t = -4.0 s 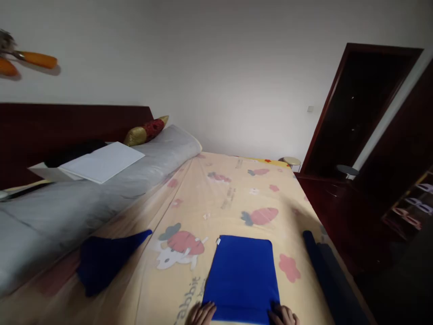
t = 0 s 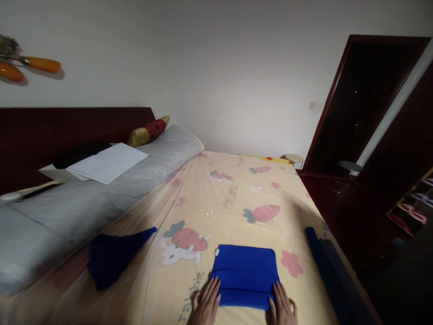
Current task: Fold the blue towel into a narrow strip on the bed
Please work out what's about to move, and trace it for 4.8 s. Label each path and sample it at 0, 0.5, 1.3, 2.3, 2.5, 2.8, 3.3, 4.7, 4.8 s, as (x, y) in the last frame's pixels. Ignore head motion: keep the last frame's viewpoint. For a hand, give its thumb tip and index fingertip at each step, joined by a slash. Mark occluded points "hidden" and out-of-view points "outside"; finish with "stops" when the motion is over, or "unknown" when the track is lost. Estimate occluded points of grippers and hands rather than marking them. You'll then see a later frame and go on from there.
left hand: (216, 298)/(221, 281) (213, 307)/(222, 291) (228, 301)/(236, 284) (236, 293)/(242, 278) (221, 293)/(223, 276) (237, 290)/(244, 274) (238, 288)/(246, 271) (227, 272)/(226, 256) (225, 273)/(226, 258)
right hand: (272, 302)/(272, 286) (276, 312)/(272, 298) (261, 300)/(260, 285) (254, 293)/(253, 278) unknown

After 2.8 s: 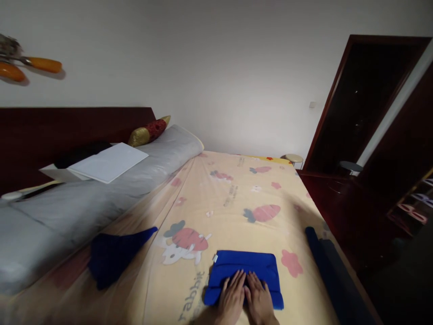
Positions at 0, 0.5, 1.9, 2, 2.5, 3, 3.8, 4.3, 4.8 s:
left hand: (237, 288)/(244, 273) (238, 286)/(246, 270) (227, 271)/(226, 255) (226, 272)/(226, 257) (239, 275)/(246, 258) (225, 271)/(232, 256) (205, 314)/(217, 293) unknown
right hand: (249, 286)/(249, 274) (250, 286)/(249, 272) (263, 271)/(270, 259) (263, 271)/(271, 259) (252, 272)/(251, 259) (261, 267)/(268, 255) (271, 316)/(270, 299) (271, 291)/(268, 281) (258, 274)/(265, 262)

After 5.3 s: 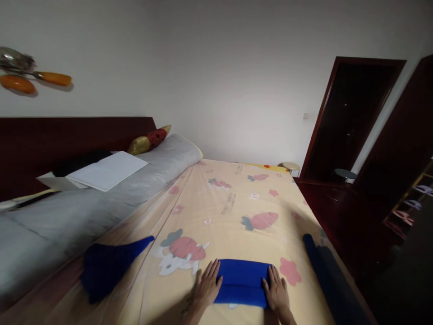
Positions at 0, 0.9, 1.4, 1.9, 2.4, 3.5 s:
left hand: (221, 276)/(221, 260) (212, 291)/(221, 281) (233, 302)/(242, 280) (213, 298)/(225, 277) (220, 292)/(228, 278) (230, 294)/(234, 271)
right hand: (262, 277)/(269, 266) (270, 293)/(267, 288) (242, 304)/(243, 283) (263, 301)/(262, 283) (260, 292)/(257, 279) (253, 293)/(254, 274)

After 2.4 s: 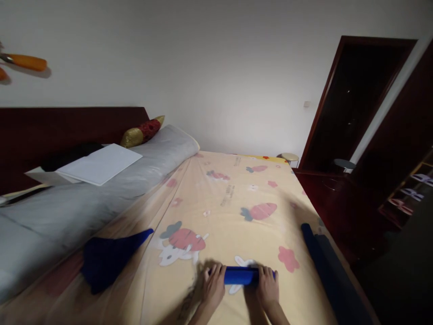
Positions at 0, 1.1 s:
left hand: (220, 281)/(228, 268) (230, 283)/(234, 261)

